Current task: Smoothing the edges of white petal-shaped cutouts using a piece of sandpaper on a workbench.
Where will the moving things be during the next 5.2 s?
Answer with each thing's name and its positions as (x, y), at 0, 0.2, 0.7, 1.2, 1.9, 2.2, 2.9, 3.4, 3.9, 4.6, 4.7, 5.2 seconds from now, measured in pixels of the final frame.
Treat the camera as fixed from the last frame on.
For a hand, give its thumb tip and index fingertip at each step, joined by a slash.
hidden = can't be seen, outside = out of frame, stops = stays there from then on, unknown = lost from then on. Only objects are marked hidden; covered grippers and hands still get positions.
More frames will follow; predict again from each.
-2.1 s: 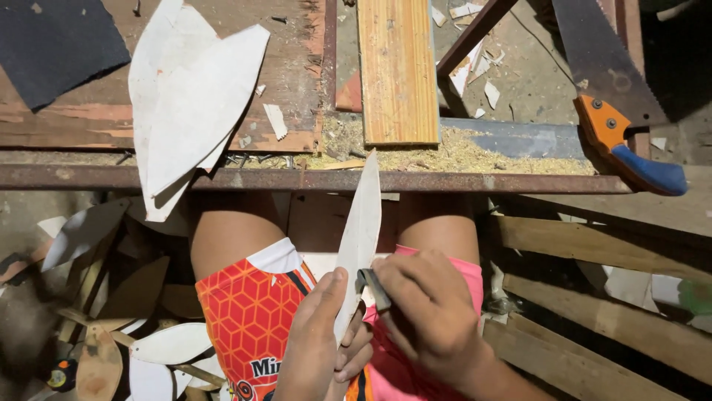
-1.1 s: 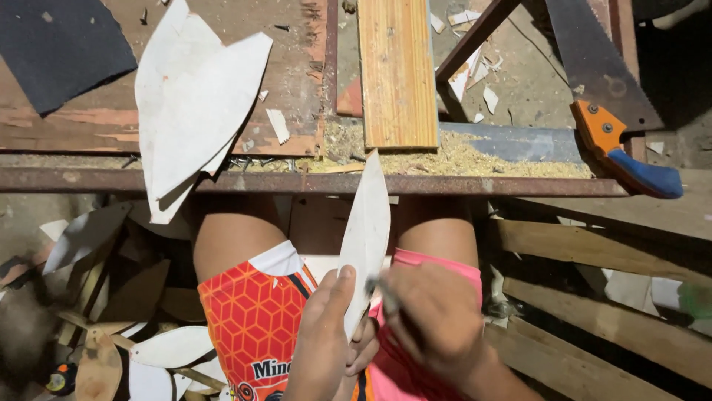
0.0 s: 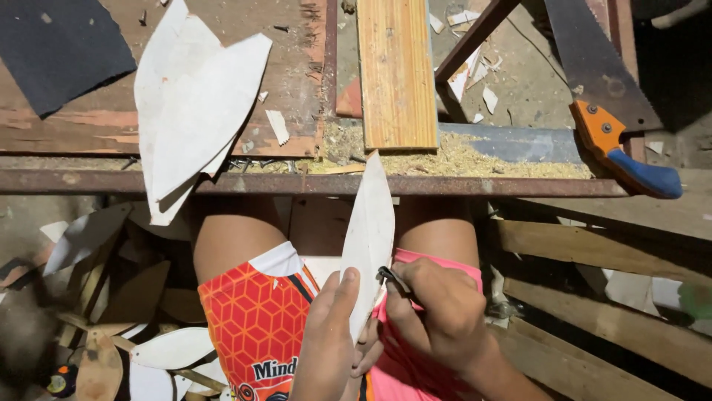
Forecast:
white petal-shaped wooden cutout: (368, 244) (368, 244) (369, 243) (369, 241) (367, 247) (368, 248) (366, 246) (364, 259) (375, 248) (373, 240) stops
small folded dark sandpaper piece: (394, 278) (398, 264) (385, 287) (380, 285) (369, 310) (369, 308) (379, 274) (436, 281) (398, 259) (391, 266) stops
left hand: (351, 267)/(370, 287) (353, 267)/(371, 290) (352, 267)/(362, 288) (352, 269)/(362, 297) (346, 274)/(352, 277) (349, 274)/(363, 283) (349, 275)/(360, 300) (344, 287)/(345, 278) (375, 302)/(362, 260) (371, 304)/(371, 264) stops
right hand: (397, 282)/(397, 279) (401, 272)/(409, 281) (386, 305)/(399, 298) (391, 295)/(396, 297) (376, 322)/(390, 316) (377, 323)/(385, 314) (385, 301)/(396, 303) (424, 287)/(419, 284) (385, 265)/(383, 262) (372, 275)/(378, 262) (372, 274)/(378, 262) (378, 274)/(376, 262)

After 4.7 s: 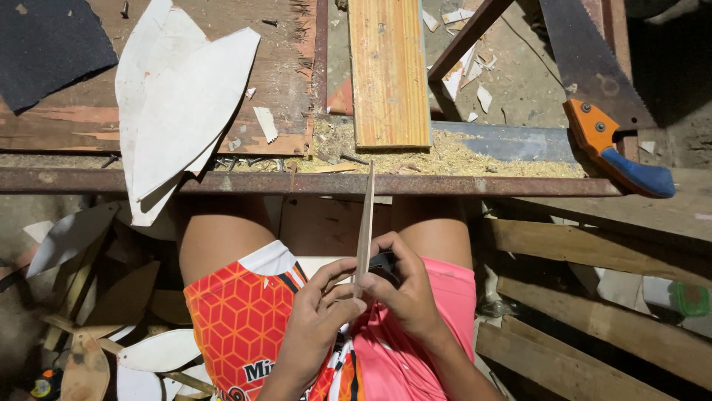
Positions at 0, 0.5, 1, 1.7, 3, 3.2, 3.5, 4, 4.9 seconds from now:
white petal-shaped wooden cutout: (364, 239) (364, 240) (364, 240) (367, 238) (344, 236) (345, 234) (337, 240) (338, 235) (345, 236)
small folded dark sandpaper piece: (382, 266) (382, 266) (382, 267) (384, 264) (394, 242) (382, 216) (355, 180) (338, 209) (363, 168)
left hand: (362, 305)/(362, 264) (363, 304)/(363, 264) (363, 304)/(362, 264) (366, 304)/(362, 264) (318, 271)/(347, 285) (325, 270)/(351, 279) (315, 273)/(320, 239) (300, 271)/(314, 236) (304, 270)/(314, 235)
right hand: (362, 275)/(368, 262) (368, 274)/(367, 262) (367, 279)/(367, 261) (372, 267)/(368, 262) (391, 253)/(382, 240) (391, 224)/(388, 197) (363, 181)/(363, 162) (346, 220)/(338, 199) (370, 181)/(359, 170)

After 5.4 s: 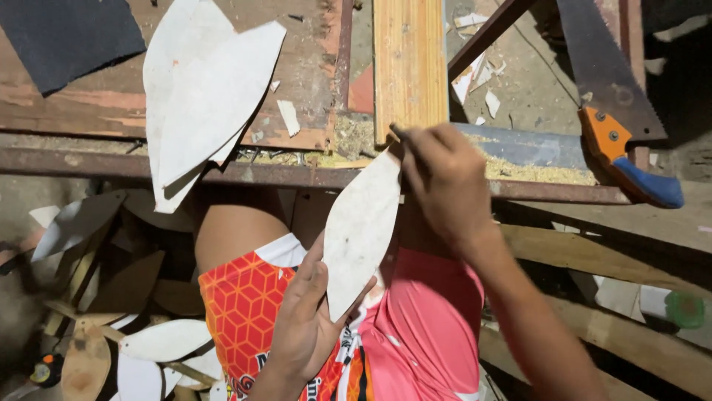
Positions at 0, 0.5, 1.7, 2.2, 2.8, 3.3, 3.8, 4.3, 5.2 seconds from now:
white petal-shaped wooden cutout: (362, 228) (359, 229) (361, 226) (363, 231) (368, 228) (371, 220) (373, 217) (366, 225) (341, 203)
small folded dark sandpaper piece: (399, 136) (381, 172) (387, 207) (397, 188) (387, 182) (338, 239) (339, 244) (374, 192) (349, 275)
left hand: (322, 263)/(330, 229) (324, 262)/(331, 227) (322, 261)/(339, 228) (324, 265)/(338, 230) (351, 293)/(347, 236) (351, 287)/(345, 244) (352, 283)/(350, 242) (351, 283)/(344, 232) (325, 266)/(315, 224)
right hand: (399, 161)/(391, 142) (390, 192)/(375, 177) (382, 233)/(375, 218) (398, 218)/(395, 212) (389, 209)/(381, 182) (365, 237)/(352, 227) (366, 243)/(363, 241) (391, 213)/(377, 200) (361, 283)/(371, 273)

